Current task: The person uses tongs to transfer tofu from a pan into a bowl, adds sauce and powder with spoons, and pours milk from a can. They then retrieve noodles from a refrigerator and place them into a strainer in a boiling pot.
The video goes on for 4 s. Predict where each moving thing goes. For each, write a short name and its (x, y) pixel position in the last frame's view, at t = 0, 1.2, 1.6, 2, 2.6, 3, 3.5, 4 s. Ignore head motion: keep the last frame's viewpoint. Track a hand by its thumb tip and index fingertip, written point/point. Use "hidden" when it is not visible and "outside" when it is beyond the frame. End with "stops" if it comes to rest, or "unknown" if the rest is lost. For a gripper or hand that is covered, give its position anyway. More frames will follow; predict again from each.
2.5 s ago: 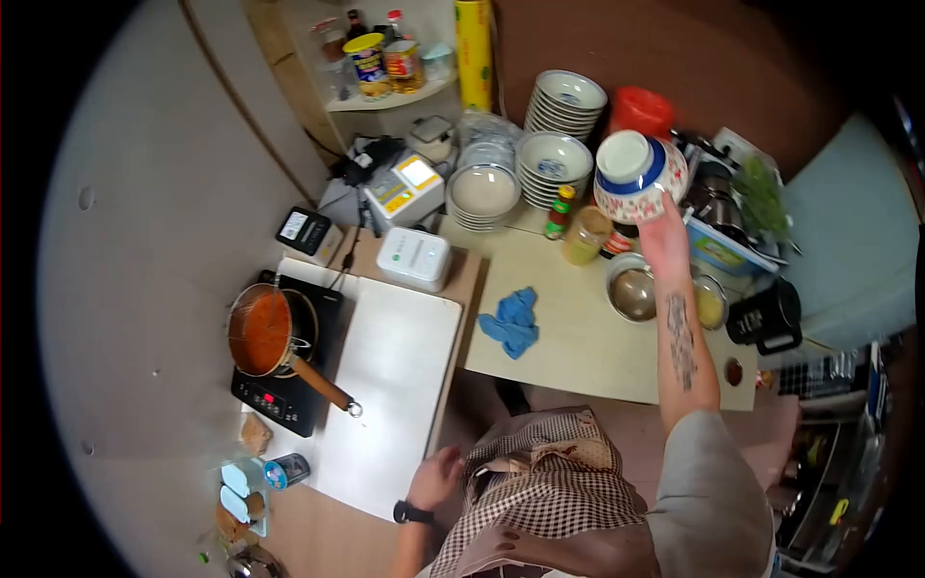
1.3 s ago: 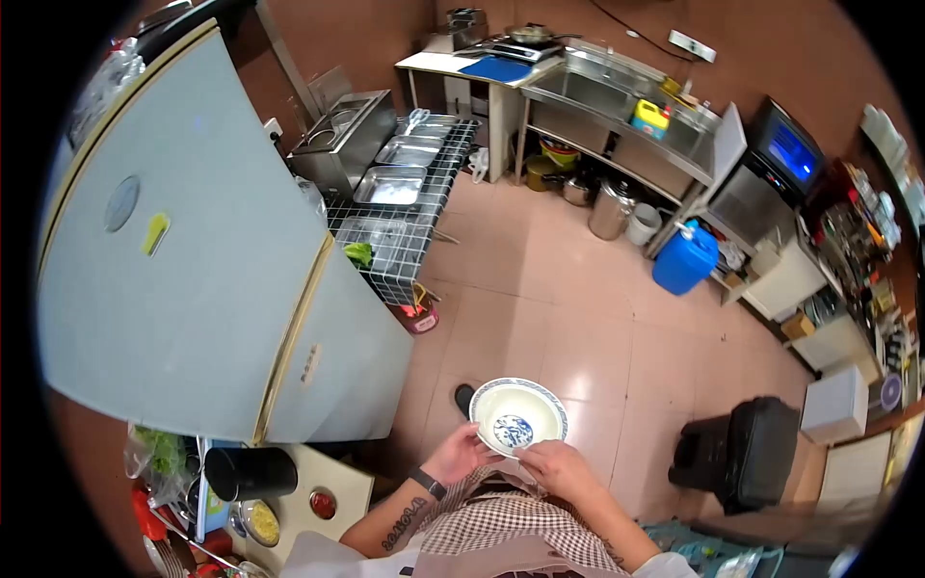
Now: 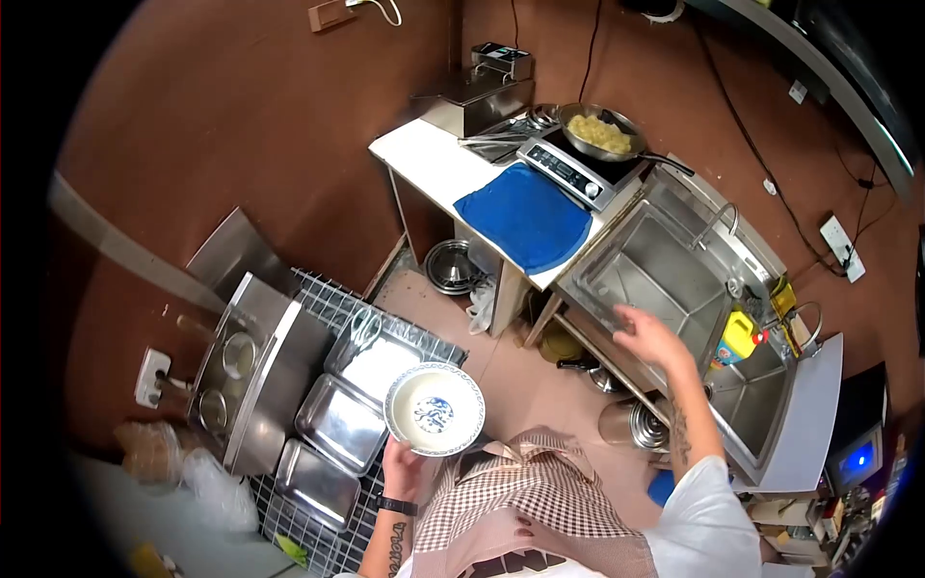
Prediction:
blue-and-white patterned ceramic bowl: (434, 409) (347, 387) (356, 476) (423, 536) (410, 521) (384, 477) (421, 285) (554, 163)
glass pan lid: (601, 130) (500, 209) (516, 213) stops
metal tongs: hidden hidden hidden hidden hidden hidden (531, 195) (618, 148)
left hand: (405, 439)/(408, 420) (354, 424)/(346, 414) (382, 507)/(373, 498) (460, 546)/(448, 550) (447, 538)/(435, 540) (402, 511)/(391, 500) (398, 315)/(403, 311) (535, 166)/(531, 166)
right hand: (618, 337)/(619, 309) (527, 205)/(526, 195) (486, 216)/(479, 196) (383, 378)/(369, 378) (392, 384)/(390, 368) (396, 367)/(385, 354) (561, 212)/(559, 210) (638, 155)/(639, 158)

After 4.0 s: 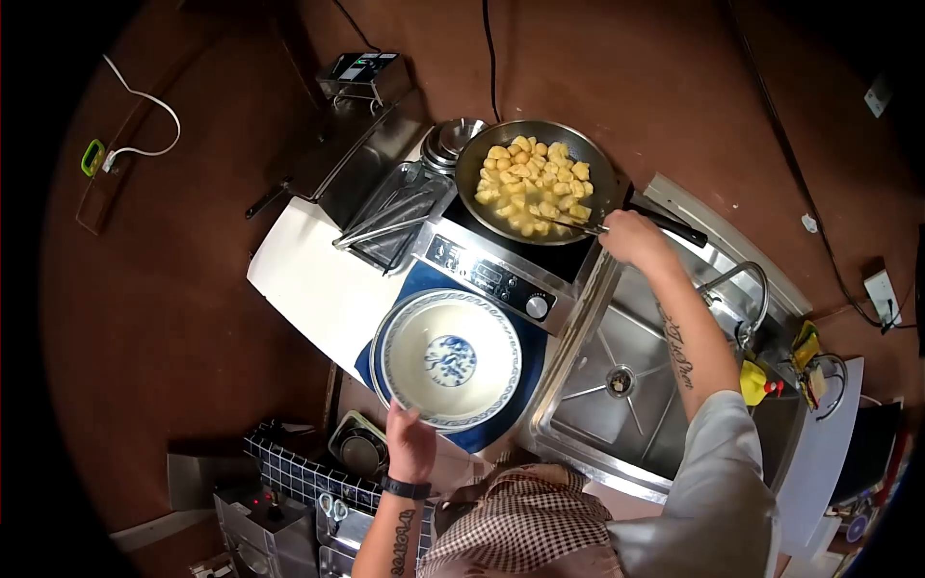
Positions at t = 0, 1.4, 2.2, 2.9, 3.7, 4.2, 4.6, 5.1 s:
blue-and-white patterned ceramic bowl: (449, 360) (492, 298) (492, 298) (493, 292) (481, 289) (474, 287) (472, 290) (468, 306)
metal tongs: (569, 224) (583, 220) (597, 213) (591, 209) (566, 162) (550, 192) (571, 162) (601, 192)
left hand: (413, 409)/(414, 376) (461, 332)/(462, 314) (461, 329)/(462, 313) (464, 326)/(465, 306) (450, 321)/(453, 306) (442, 320)/(448, 306) (441, 327)/(444, 309) (435, 345)/(440, 325)
right hand: (607, 237)/(611, 234) (632, 223)/(630, 220) (645, 213)/(642, 213) (648, 218)/(643, 214) (609, 171)/(605, 165) (598, 207)/(592, 200) (592, 172)/(589, 164) (632, 201)/(628, 201)

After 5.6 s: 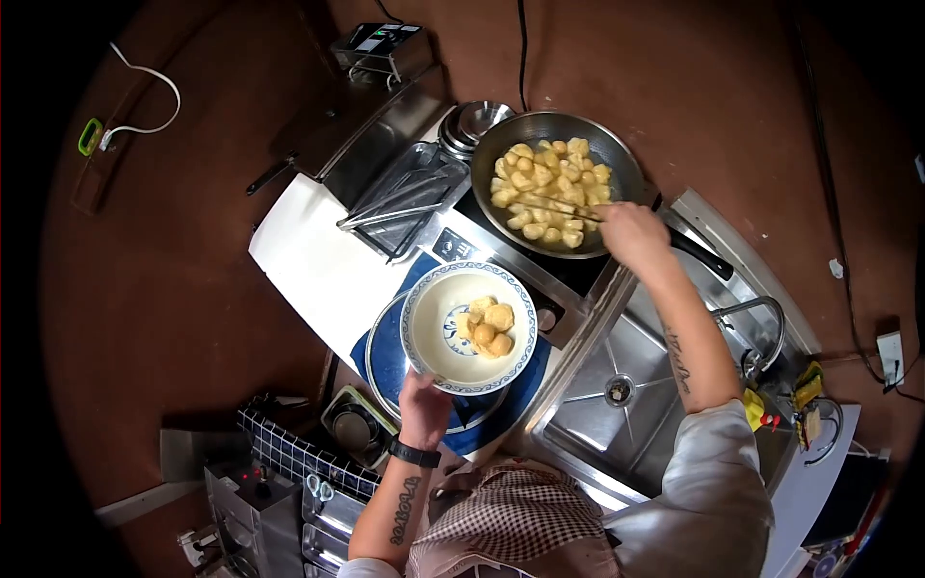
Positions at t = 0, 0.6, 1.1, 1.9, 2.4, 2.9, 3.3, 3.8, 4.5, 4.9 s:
blue-and-white patterned ceramic bowl: (468, 328) (389, 427) (334, 495) (314, 501) (316, 512) outside outside outside outside outside
glass pan lid: (422, 367) (422, 367) (415, 387) (530, 199) (546, 194) hidden hidden hidden hidden hidden
metal tongs: (559, 207) (444, 329) (383, 368) (502, 139) (370, 387) (321, 513) outside outside outside outside
left hand: (429, 372)/(433, 341) (363, 481)/(365, 451) (334, 542)/(330, 520) (322, 547)/(317, 525) (329, 557)/(322, 536) outside outside outside outside unknown
right hand: (619, 224)/(604, 221) (470, 368)/(488, 334) (421, 394)/(428, 358) (565, 189)/(566, 152) (567, 180)/(567, 159) (365, 522)/(360, 503) outside outside outside outside

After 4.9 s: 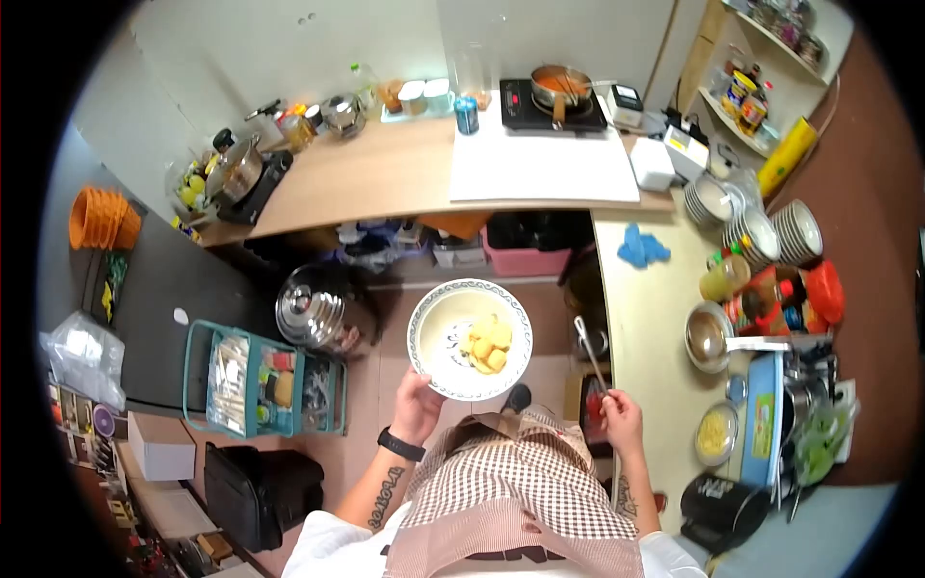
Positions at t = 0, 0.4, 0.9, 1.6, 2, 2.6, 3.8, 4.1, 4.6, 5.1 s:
blue-and-white patterned ceramic bowl: (470, 340) (485, 180) (503, 105) (512, 84) (511, 88) (523, 85) (526, 58) stops
metal tongs: (591, 357) (615, 139) (572, 69) (557, 63) (571, 63) (655, 145) (583, 73) (562, 59) (580, 61) (553, 63)
metal wire rack: hidden hidden (555, 58) (561, 69) (575, 60) (651, 142) (620, 83) stops
left hand: (425, 375)/(434, 351) (450, 199)/(458, 190) (475, 111)/(479, 113) (491, 90)/(495, 91) (491, 92)/(489, 97) (500, 87)/(505, 89) (513, 63)/(509, 64) stops
right hand: (605, 400)/(603, 396) (613, 178)/(616, 178) (578, 86)/(584, 91) (568, 78)/(579, 79) (585, 80)/(592, 82) (658, 161)/(666, 165) (602, 77)/(605, 77) (587, 62)/(589, 64) (603, 65)/(606, 67) (577, 66)/(577, 71)

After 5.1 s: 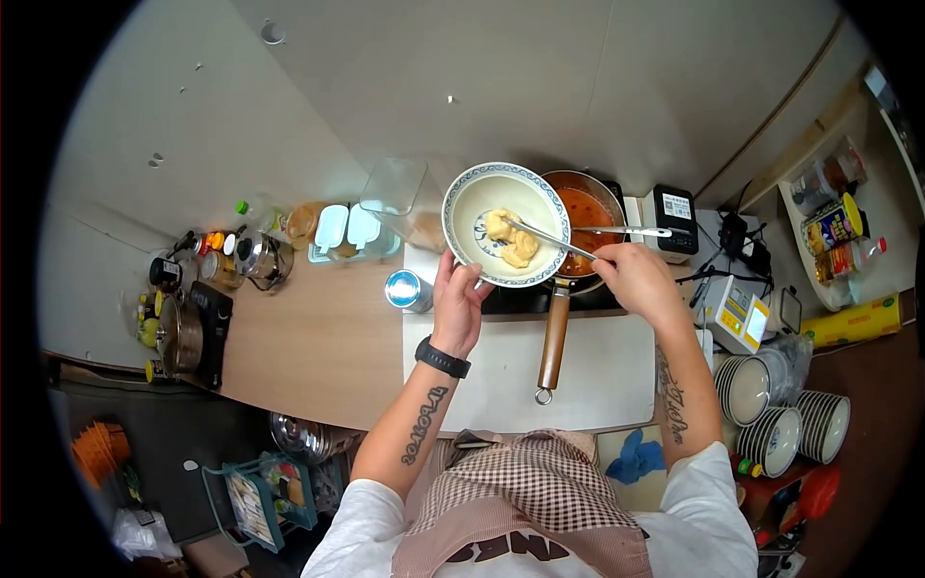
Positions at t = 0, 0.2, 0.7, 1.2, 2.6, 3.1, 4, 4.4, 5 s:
blue-and-white patterned ceramic bowl: (506, 224) (504, 223) (494, 224) (484, 229) (511, 264) (463, 305) (467, 483) outside outside
metal tongs: (552, 240) (580, 226) (603, 237) (604, 239) (706, 336) (627, 258) (584, 529) outside outside
metal wire rack: (676, 361) (676, 361) (676, 361) (676, 361) (690, 362) (622, 250) hidden hidden hidden
left hand: (473, 265)/(467, 238) (471, 265)/(466, 239) (468, 266)/(456, 238) (460, 274)/(447, 244) (455, 312)/(459, 280) (410, 370)/(417, 332) (406, 483)/(424, 462) outside outside
right hand: (601, 262)/(600, 263) (632, 258)/(631, 261) (654, 272)/(660, 266) (662, 270)/(662, 273) (704, 377)/(718, 372) (649, 306)/(662, 300) (563, 557)/(574, 551) outside outside

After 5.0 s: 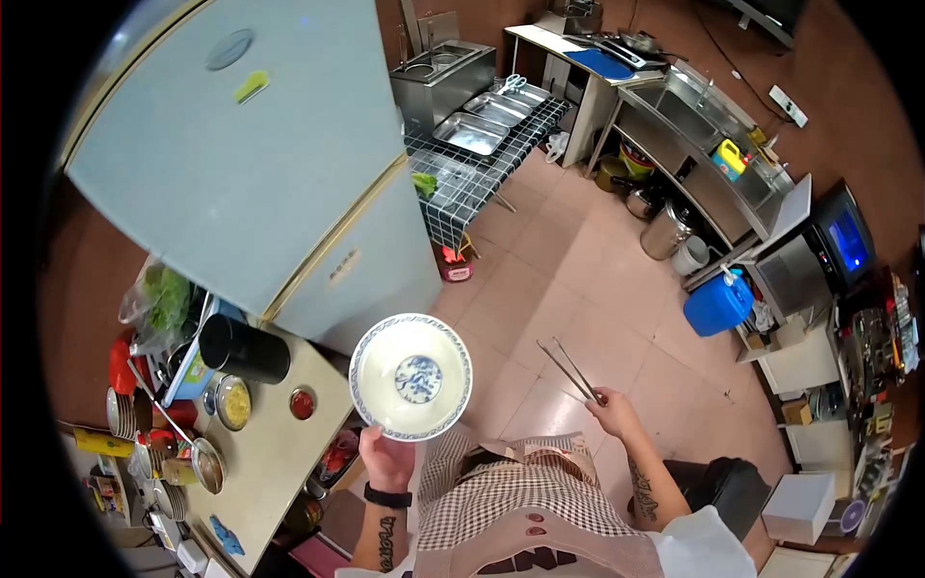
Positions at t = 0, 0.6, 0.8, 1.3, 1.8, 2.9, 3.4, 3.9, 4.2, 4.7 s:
blue-and-white patterned ceramic bowl: (410, 377) (493, 151) (477, 145) (458, 147) (452, 257) outside outside outside stops
metal tongs: (569, 370) (602, 188) (577, 128) (523, 100) hidden hidden hidden hidden hidden hidden
left hand: (376, 424)/(388, 393) (463, 151)/(474, 150) (459, 136)/(460, 140) (464, 127)/(451, 136) (492, 269)/(466, 279) outside outside outside unknown
right hand: (588, 402)/(594, 388) (615, 210)/(624, 215) (591, 142)/(598, 146) (541, 105)/(542, 102) (475, 204)/(470, 208) outside outside unknown

